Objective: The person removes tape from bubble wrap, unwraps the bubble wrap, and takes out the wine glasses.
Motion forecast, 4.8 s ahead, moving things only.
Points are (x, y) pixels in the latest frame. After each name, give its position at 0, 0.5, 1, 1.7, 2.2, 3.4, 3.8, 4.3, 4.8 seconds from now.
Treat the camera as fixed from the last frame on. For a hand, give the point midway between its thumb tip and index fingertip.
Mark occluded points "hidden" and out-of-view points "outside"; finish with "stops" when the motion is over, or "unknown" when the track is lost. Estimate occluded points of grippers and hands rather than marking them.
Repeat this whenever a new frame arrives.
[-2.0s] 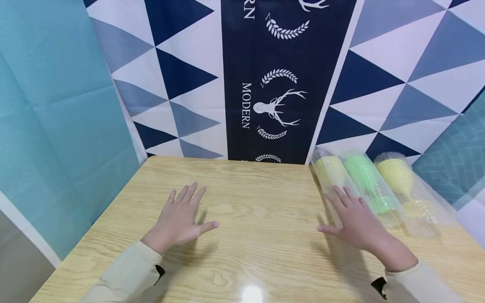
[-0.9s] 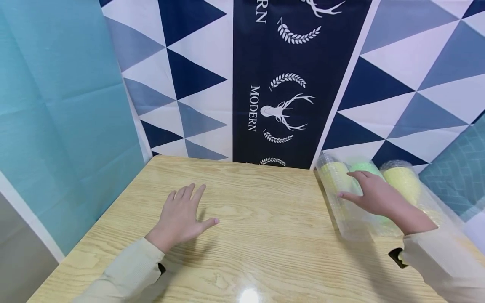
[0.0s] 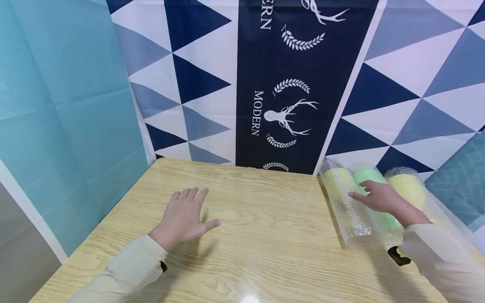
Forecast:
yellow plastic wine glass: (344, 193) (344, 193) (344, 193) (344, 194) (339, 197) (309, 204) (304, 204) (297, 206) (289, 208)
clear bubble wrap sheet: (348, 202) (348, 202) (348, 202) (347, 203) (343, 207) (311, 214) (306, 214) (299, 216) (291, 218)
left hand: (221, 205) (224, 203) (225, 203) (229, 205) (234, 204) (241, 204) (244, 205) (251, 207) (256, 210)
right hand: (363, 189) (365, 194) (365, 195) (362, 197) (356, 201) (328, 210) (322, 211) (317, 214) (309, 216)

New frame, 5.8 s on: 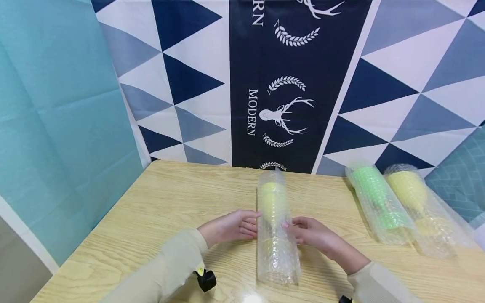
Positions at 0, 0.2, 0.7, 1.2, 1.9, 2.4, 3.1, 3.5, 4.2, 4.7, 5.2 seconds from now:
yellow plastic wine glass: (274, 214) (272, 215) (268, 217) (267, 218) (266, 218) (265, 217) (264, 216) (266, 218) stops
clear bubble wrap sheet: (276, 226) (273, 227) (271, 228) (269, 231) (268, 231) (265, 231) (265, 229) (268, 232) stops
left hand: (268, 220) (271, 221) (274, 225) (273, 231) (272, 232) (271, 231) (271, 227) (275, 232) stops
right hand: (294, 226) (292, 226) (289, 228) (288, 229) (285, 232) (283, 232) (282, 231) (287, 234) (291, 231) (294, 232) (295, 221)

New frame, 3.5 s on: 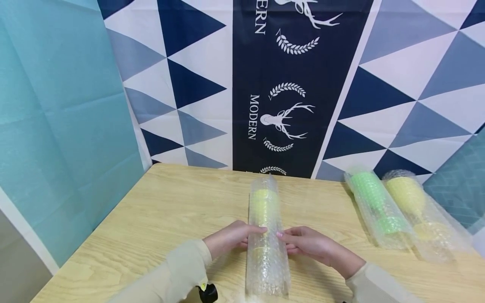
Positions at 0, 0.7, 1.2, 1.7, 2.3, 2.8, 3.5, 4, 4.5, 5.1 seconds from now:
right hand: (285, 237) (290, 234) (292, 234) (294, 224) (286, 211) (282, 203) (275, 199) (269, 197) (271, 195) (276, 194)

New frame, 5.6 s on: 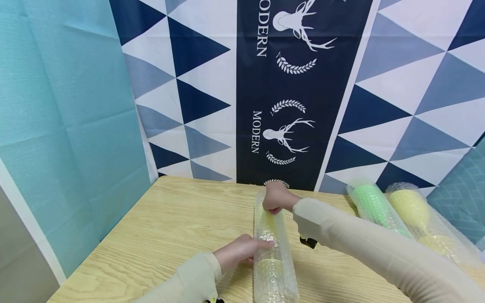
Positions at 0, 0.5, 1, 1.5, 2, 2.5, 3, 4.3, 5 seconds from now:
clear bubble wrap sheet: (274, 245) (274, 245) (275, 245) (275, 245) (275, 245) (277, 247) (280, 246) (288, 246) (292, 246)
right hand: (280, 206) (280, 207) (281, 207) (284, 206) (286, 205) (292, 206) (299, 208) (332, 220) (341, 229)

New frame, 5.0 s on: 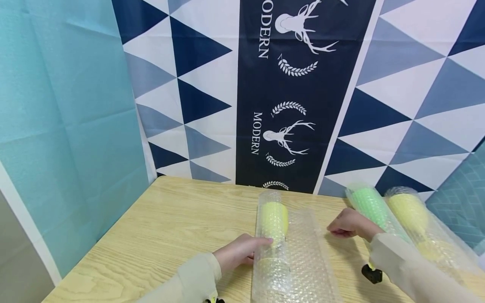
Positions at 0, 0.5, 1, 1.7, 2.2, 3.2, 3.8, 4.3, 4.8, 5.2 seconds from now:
clear bubble wrap sheet: (289, 248) (291, 248) (291, 250) (292, 251) (292, 251) (290, 252) (289, 253) (285, 252) (281, 252) (278, 251)
left hand: (279, 246) (279, 246) (280, 246) (280, 248) (278, 247) (277, 247) (273, 245) (263, 235) (269, 223) (268, 246)
right hand: (339, 231) (340, 230) (329, 216) (304, 245) (315, 251) (311, 281) (309, 283) stops

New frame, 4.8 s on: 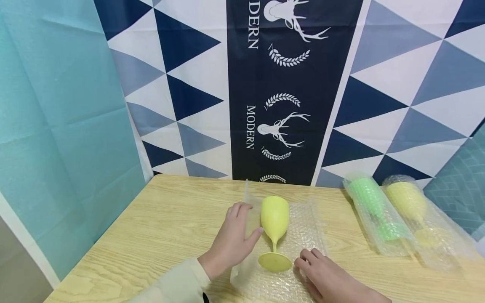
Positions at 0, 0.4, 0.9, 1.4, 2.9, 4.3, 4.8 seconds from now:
left hand: (265, 218) (265, 240) (248, 253) (236, 263) (235, 265) (260, 211) (273, 196)

